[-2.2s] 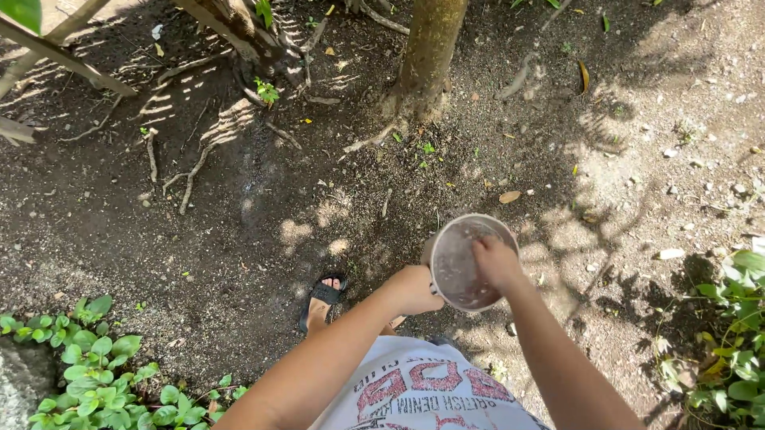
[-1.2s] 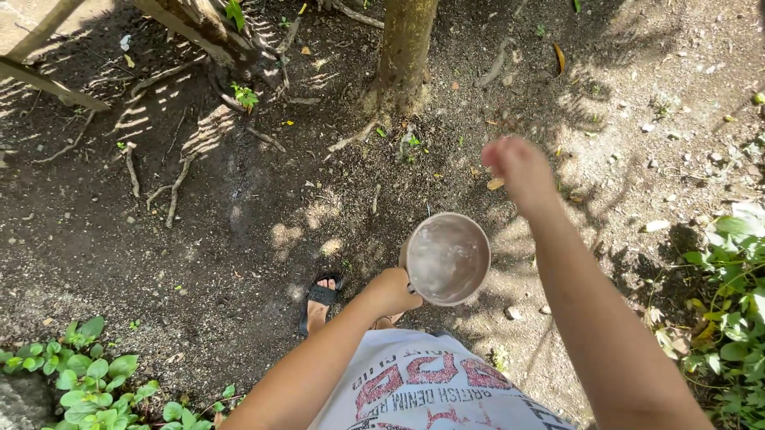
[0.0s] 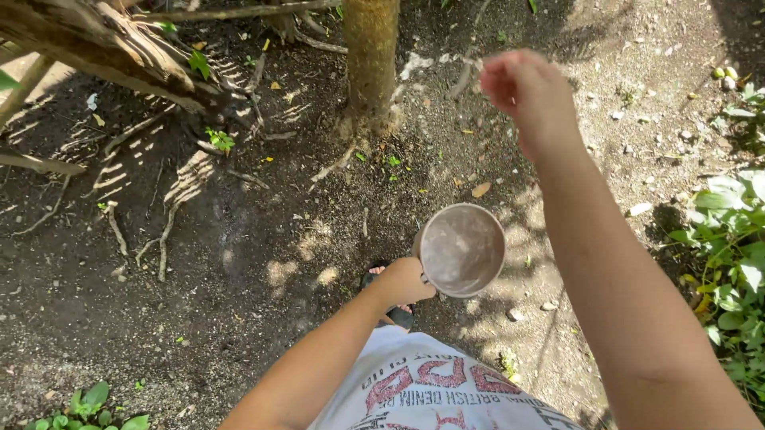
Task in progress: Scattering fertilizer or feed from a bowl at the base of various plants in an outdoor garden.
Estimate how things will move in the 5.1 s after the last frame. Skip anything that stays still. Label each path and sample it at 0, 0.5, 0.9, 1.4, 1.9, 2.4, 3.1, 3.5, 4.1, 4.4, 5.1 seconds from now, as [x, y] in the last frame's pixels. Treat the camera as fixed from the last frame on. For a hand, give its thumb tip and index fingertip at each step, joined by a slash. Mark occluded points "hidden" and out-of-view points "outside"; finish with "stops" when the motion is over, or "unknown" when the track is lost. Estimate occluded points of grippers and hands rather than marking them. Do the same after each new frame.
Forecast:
pale pink plastic water dipper: [461, 251] [456, 251] [456, 259] [415, 218] [436, 246] [408, 243] [384, 229] [388, 229] [384, 216] [410, 228] [412, 214]
left hand: [432, 291]/[423, 286] [421, 287]/[414, 280] [419, 292]/[414, 282] [391, 265]/[387, 256] [405, 286]/[402, 279] [382, 290]/[378, 286] [362, 279]/[362, 268] [367, 280]/[362, 270] [367, 268]/[367, 255] [382, 275]/[377, 267] [387, 259]/[382, 250]
right hand: [508, 69]/[491, 78] [468, 244]/[463, 247] [460, 202]/[449, 208] [431, 98]/[433, 118] [441, 242]/[435, 248] [397, 32]/[391, 38] [386, 227]/[382, 234] [380, 126]/[372, 135] [396, 193]/[398, 194] [406, 228]/[403, 238] [443, 36]/[441, 42]

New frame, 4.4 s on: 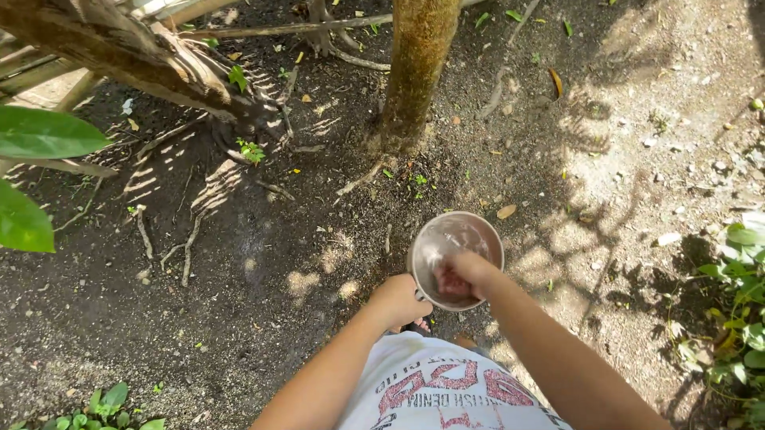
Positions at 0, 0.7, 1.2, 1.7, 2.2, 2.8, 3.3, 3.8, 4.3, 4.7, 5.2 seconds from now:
pale pink plastic water dipper: [457, 262] [457, 245] [516, 284] [681, 369] outside outside outside outside outside outside outside
left hand: [427, 308]/[421, 298] [430, 291]/[424, 279] [494, 305]/[480, 297] [652, 363]/[634, 357] outside/[732, 368] outside outside outside outside outside outside
right hand: [446, 256]/[441, 265] [522, 84]/[516, 87] [616, 369]/[609, 373] [703, 373]/[694, 370] [734, 374]/[716, 372] outside outside outside outside outside outside

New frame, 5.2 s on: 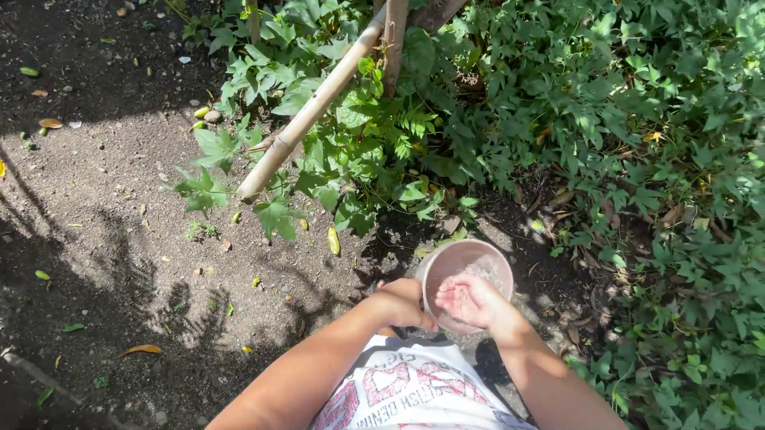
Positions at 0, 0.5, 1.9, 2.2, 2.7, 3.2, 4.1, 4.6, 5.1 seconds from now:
pale pink plastic water dipper: [467, 285] [438, 253] [425, 241] [446, 245] [460, 264] [379, 249] [40, 372] [32, 261] [2, 151]
left hand: [433, 333]/[429, 309] [410, 295]/[408, 278] [400, 286]/[396, 270] [411, 287]/[411, 272] [423, 300]/[424, 284] [356, 310]/[358, 288] outside/[43, 417] [10, 324]/[15, 297] outside
right hand: [453, 278]/[446, 287] [445, 74]/[430, 79] [446, 113]/[432, 121] [447, 234]/[448, 238] [458, 179]/[441, 189] [400, 93]/[390, 94] [30, 368]/[51, 360] [71, 259]/[71, 267] outside

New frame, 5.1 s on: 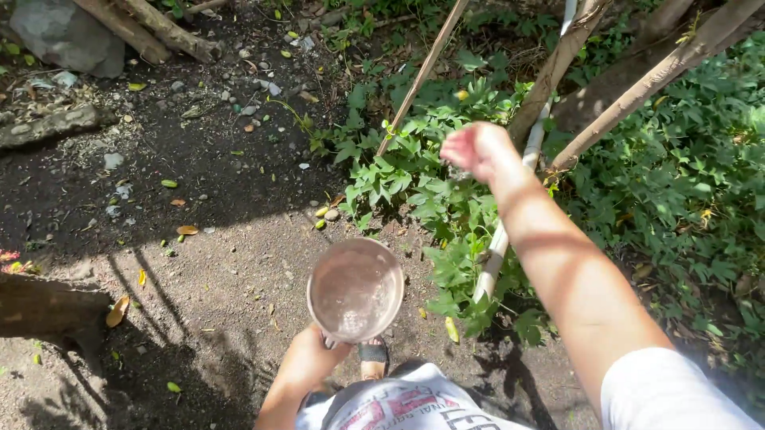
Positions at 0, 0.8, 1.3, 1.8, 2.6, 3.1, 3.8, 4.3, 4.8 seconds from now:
pale pink plastic water dipper: [355, 290] [350, 202] [314, 184] [302, 158] [327, 175] [325, 159] [351, 188] [332, 173] [350, 187]
left hand: [350, 346]/[339, 330] [308, 225]/[315, 211] [271, 210]/[281, 200] [264, 187]/[271, 179] [287, 200]/[294, 195] [286, 182]/[288, 179] [306, 205]/[311, 202] [290, 191]/[293, 189] [302, 200]/[305, 194]
right hand: [462, 132]/[450, 137] [347, 225]/[348, 232] [409, 77]/[400, 80] [322, 145]/[323, 154] [419, 32]/[409, 39] [349, 166]/[351, 177] [462, 106]/[451, 109] [369, 171]/[365, 181] [365, 175]/[354, 176]

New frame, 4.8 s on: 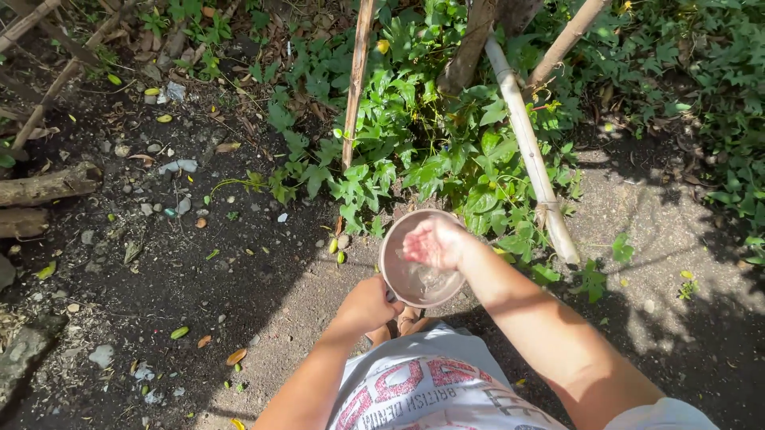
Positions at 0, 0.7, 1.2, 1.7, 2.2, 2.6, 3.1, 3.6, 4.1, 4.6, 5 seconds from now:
pale pink plastic water dipper: [426, 258] [385, 257] [469, 313] [615, 429] outside outside [761, 286] outside outside [758, 250] [691, 268]
left hand: [400, 307]/[388, 294] [367, 309]/[356, 298] [430, 345]/[417, 328] outside/[570, 417] outside outside/[681, 417] [733, 321]/[711, 308] outside outside [758, 280]/[725, 265] [692, 294]/[661, 280]
right hand: [416, 228]/[409, 238] [407, 194]/[402, 198] [457, 304]/[462, 304] [559, 390]/[554, 393] outside [708, 405]/[700, 403] outside outside outside outside outside

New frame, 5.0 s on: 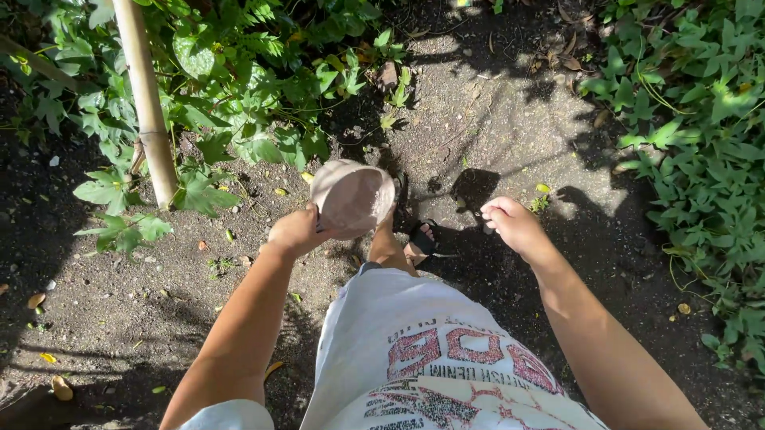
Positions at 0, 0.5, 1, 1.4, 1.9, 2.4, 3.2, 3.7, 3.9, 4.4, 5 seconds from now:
pale pink plastic water dipper: [354, 199] [348, 214] [366, 214] [388, 238] [386, 210] [425, 163] [696, 228] [750, 183] [744, 100] outside outside
left hand: [335, 235]/[311, 217] [337, 247]/[314, 233] [349, 247]/[328, 230] [368, 261]/[361, 237] [374, 238]/[353, 241] [414, 204]/[389, 211] [660, 237]/[615, 228] [706, 185]/[663, 179] [698, 115]/[653, 118] outside/[567, 5] outside
right hand: [489, 209]/[482, 209] [501, 230]/[492, 230] [519, 270]/[511, 269] [510, 335]/[501, 330] [517, 361]/[508, 356] [572, 325]/[560, 318] [668, 207]/[668, 196] [652, 194]/[648, 205] [660, 127]/[660, 128] outside outside

